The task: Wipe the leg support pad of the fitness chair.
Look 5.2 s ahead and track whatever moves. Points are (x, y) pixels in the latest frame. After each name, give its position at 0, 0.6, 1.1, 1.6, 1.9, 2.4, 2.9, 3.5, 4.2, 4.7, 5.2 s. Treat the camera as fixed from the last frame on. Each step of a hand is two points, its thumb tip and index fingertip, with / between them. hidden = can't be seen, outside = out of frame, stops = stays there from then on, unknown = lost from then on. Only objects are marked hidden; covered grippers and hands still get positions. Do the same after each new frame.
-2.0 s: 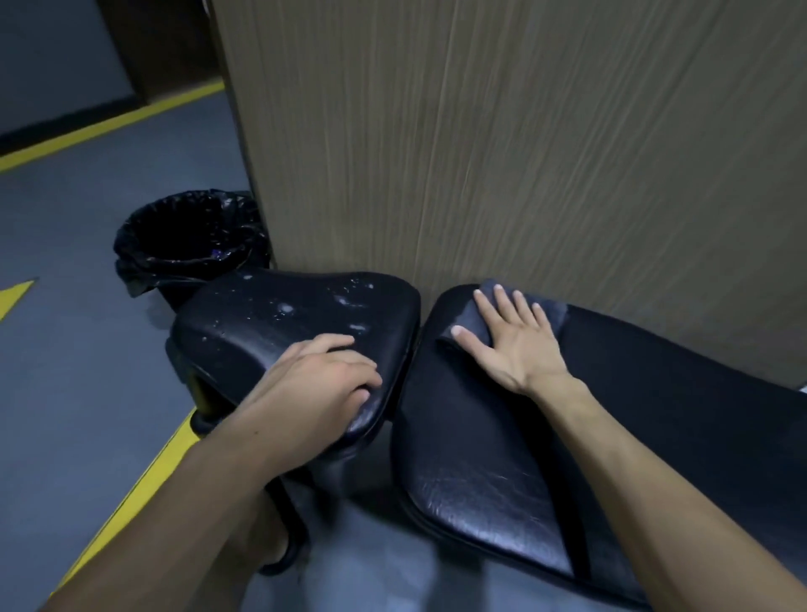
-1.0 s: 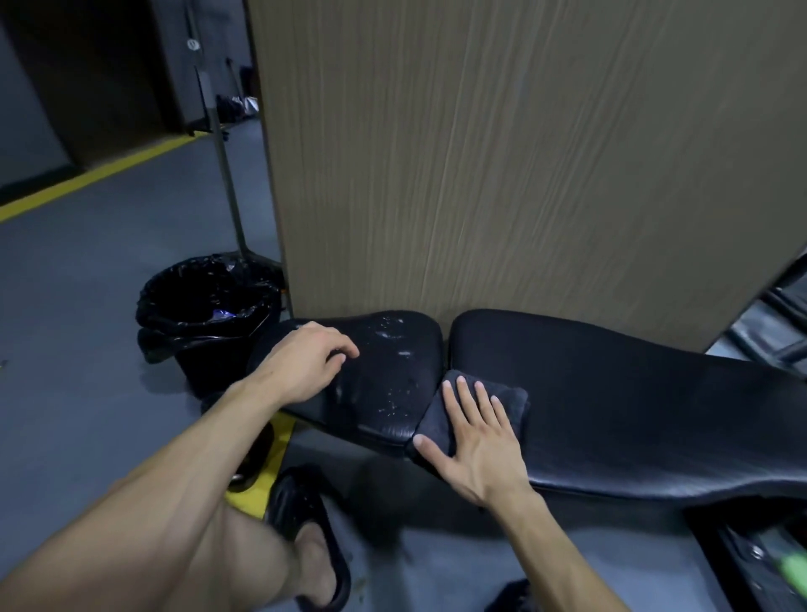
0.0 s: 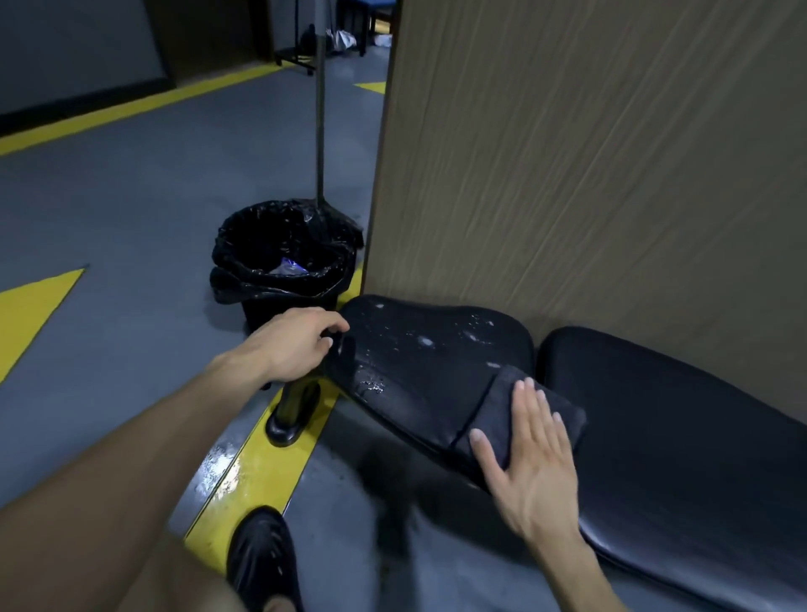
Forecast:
dark gray cleaning cloth with yellow trim: (521, 423) (419, 390) (345, 344) (434, 400) (445, 419) (501, 359) (504, 334) (477, 319) (430, 380) (400, 336) (345, 337)
left hand: (328, 335)/(347, 323) (309, 334)/(337, 325) (281, 321)/(305, 303) (307, 316)/(340, 304) (353, 321)/(382, 323) (381, 335)/(407, 344) (391, 347)/(419, 355) (393, 342)/(417, 354) (358, 333)/(377, 353) (330, 333)/(349, 350) (277, 301)/(306, 316)
right hand: (476, 433)/(518, 388) (374, 425)/(406, 370) (305, 353)/(320, 306) (397, 412)/(426, 368) (405, 441)/(438, 392) (471, 359)/(499, 330) (470, 334)/(496, 309) (448, 324)/(459, 297) (401, 411)/(406, 351) (372, 356)/(381, 311) (311, 363)/(307, 322)

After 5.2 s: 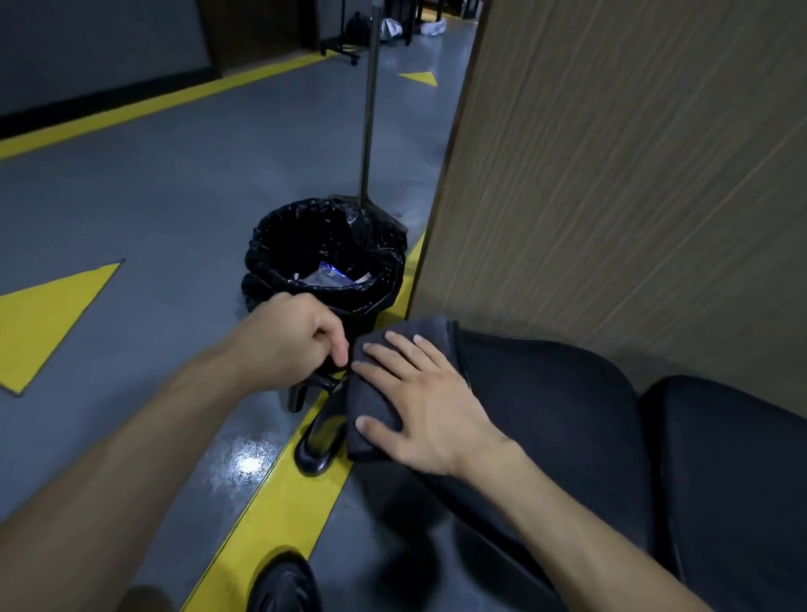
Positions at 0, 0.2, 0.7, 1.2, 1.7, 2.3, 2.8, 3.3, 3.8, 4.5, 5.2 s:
dark gray cleaning cloth with yellow trim: (401, 385) (420, 333) (430, 390) (617, 487) (597, 375) (614, 473) (604, 390) (591, 365) (523, 344) (392, 327) (356, 431)
left hand: (319, 339)/(354, 360) (313, 342)/(354, 359) (342, 339)/(379, 367) (422, 374)/(459, 405) (466, 378)/(496, 406) (484, 399)/(514, 432) (498, 401)/(527, 430) (463, 376)/(488, 403) (414, 354)/(437, 379) (339, 366)/(368, 388) (292, 343)/(325, 367)
right hand: (358, 420)/(353, 361) (389, 331)/(398, 312) (404, 415)/(406, 352) (579, 531)/(605, 443) (578, 369)/(612, 343) (584, 504)/(633, 441) (575, 401)/(630, 368) (572, 330)/(595, 357) (505, 319)/(521, 331) (367, 312)/(396, 322) (340, 459)/(358, 424)

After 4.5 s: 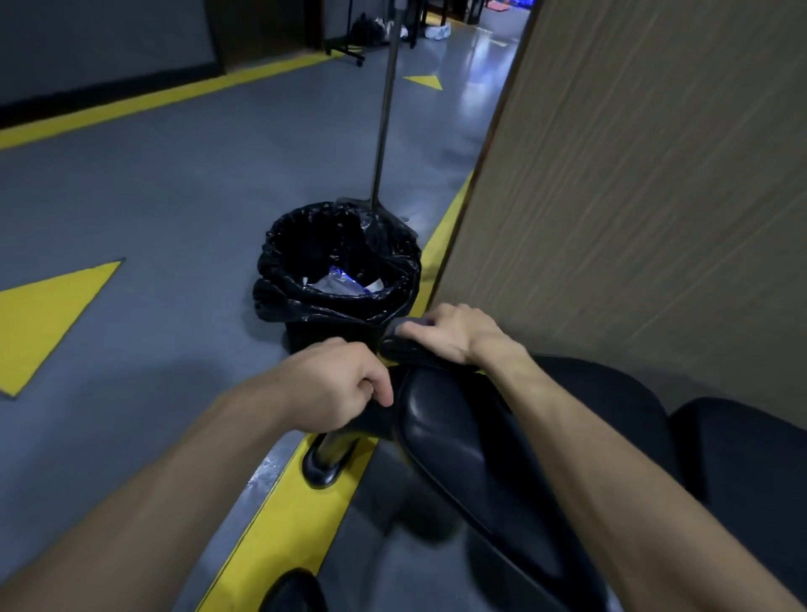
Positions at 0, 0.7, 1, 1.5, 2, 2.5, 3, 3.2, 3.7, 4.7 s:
dark gray cleaning cloth with yellow trim: (416, 341) (384, 453) (382, 474) outside (532, 534) (443, 451) (523, 511) (586, 581) outside outside
left hand: (370, 385)/(401, 410) (320, 360)/(355, 386) (324, 381)/(364, 408) (351, 432)/(398, 464) (385, 396)/(422, 428) (409, 392)/(443, 414) (494, 427)/(530, 456) (531, 461)/(574, 497) (575, 491)/(614, 529) (627, 492)/(658, 521)
right hand: (394, 326)/(418, 335) (369, 484)/(384, 445) (367, 525)/(383, 475) outside (480, 586)/(528, 489) (424, 510)/(445, 425) (486, 565)/(530, 478) outside/(601, 555) outside outside/(775, 611)

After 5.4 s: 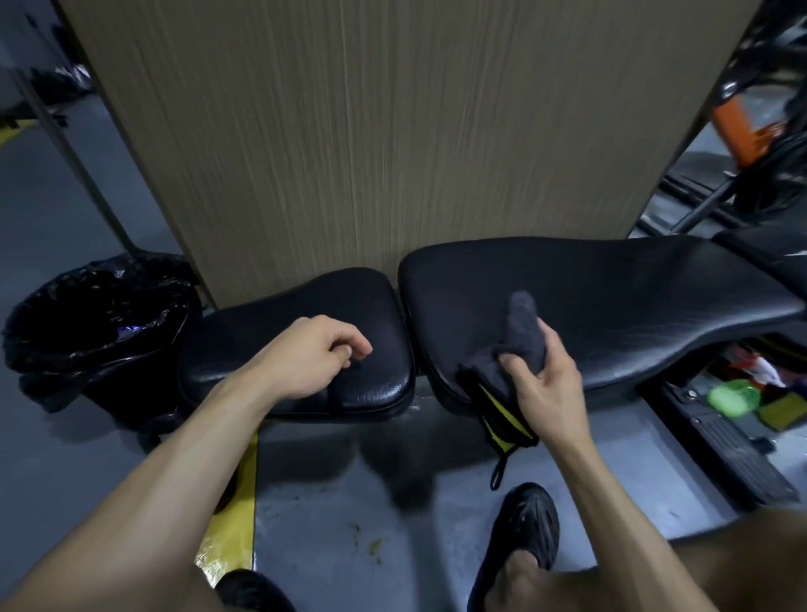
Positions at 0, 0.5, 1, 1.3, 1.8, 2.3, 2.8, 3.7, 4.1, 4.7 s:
dark gray cleaning cloth with yellow trim: (507, 372) (447, 365) (561, 405) (566, 461) (497, 400) (524, 391) (610, 375) (647, 357) (671, 343) (744, 324)
left hand: (345, 344)/(371, 349) (375, 337)/(396, 339) (431, 350)/(453, 348) (460, 339)/(488, 338) (447, 327)/(475, 325) (499, 318)/(529, 319) (543, 335)/(564, 333) (577, 317)/(613, 318) (636, 303)/(644, 298) (636, 300)/(645, 294)
right hand: (507, 355)/(527, 314) (433, 393)/(435, 337) (549, 416)/(578, 375) (581, 457)/(588, 429) (497, 385)/(564, 400) (528, 377)/(592, 413) (627, 351)/(653, 384) (673, 335)/(681, 363) (697, 323)/(699, 345) (758, 308)/(781, 344)

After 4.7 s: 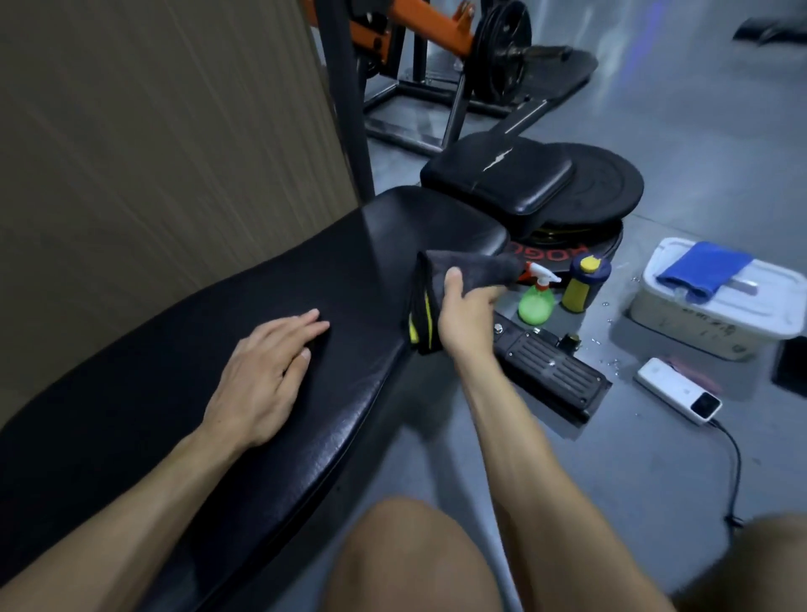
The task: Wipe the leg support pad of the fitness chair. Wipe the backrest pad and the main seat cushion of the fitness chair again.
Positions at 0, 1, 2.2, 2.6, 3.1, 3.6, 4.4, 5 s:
dark gray cleaning cloth with yellow trim: (454, 290) (481, 277) (481, 218) (413, 182) (416, 192) (535, 227) (536, 214) (565, 174)
left hand: (303, 350)/(324, 324) (389, 265)/(399, 259) (402, 233)/(410, 229) (401, 236)/(410, 229) (389, 239)/(407, 229) (393, 235)/(408, 231) (441, 211)/(445, 207) (443, 210)/(447, 208)
right hand: (451, 272)/(499, 289) (488, 243)/(485, 263) (474, 197)/(490, 198) (401, 165)/(416, 164) (407, 160)/(427, 166) (551, 181)/(539, 215) (544, 191)/(579, 192) (560, 141)/(582, 143)

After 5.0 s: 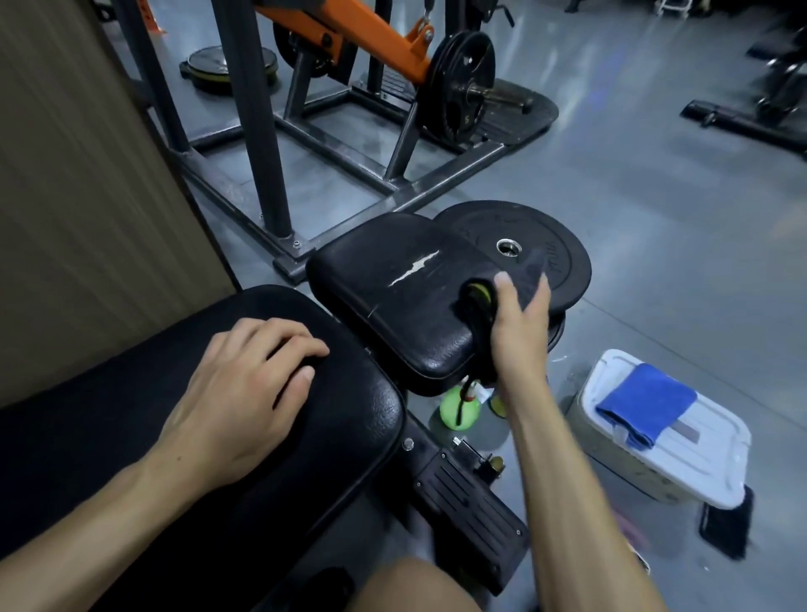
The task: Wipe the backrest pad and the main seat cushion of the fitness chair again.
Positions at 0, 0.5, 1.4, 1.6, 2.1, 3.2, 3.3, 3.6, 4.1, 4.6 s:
dark gray cleaning cloth with yellow trim: (502, 309) (492, 280) (463, 251) (398, 225) (333, 252) (262, 454) (287, 419) (270, 303) (104, 377) (118, 370)
left hand: (304, 370)/(319, 353) (304, 371)/(320, 355) (310, 369)/(325, 351) (310, 368)/(325, 348) (304, 365)/(319, 350) outside outside outside outside outside
right hand: (498, 272)/(529, 266) (473, 255)/(477, 250) (432, 219)/(445, 251) (366, 198)/(382, 219) (283, 250)/(312, 261) (242, 451)/(208, 432) (273, 419)/(234, 395) (228, 311)/(241, 277) (10, 367)/(80, 347) (2, 365)/(99, 346)

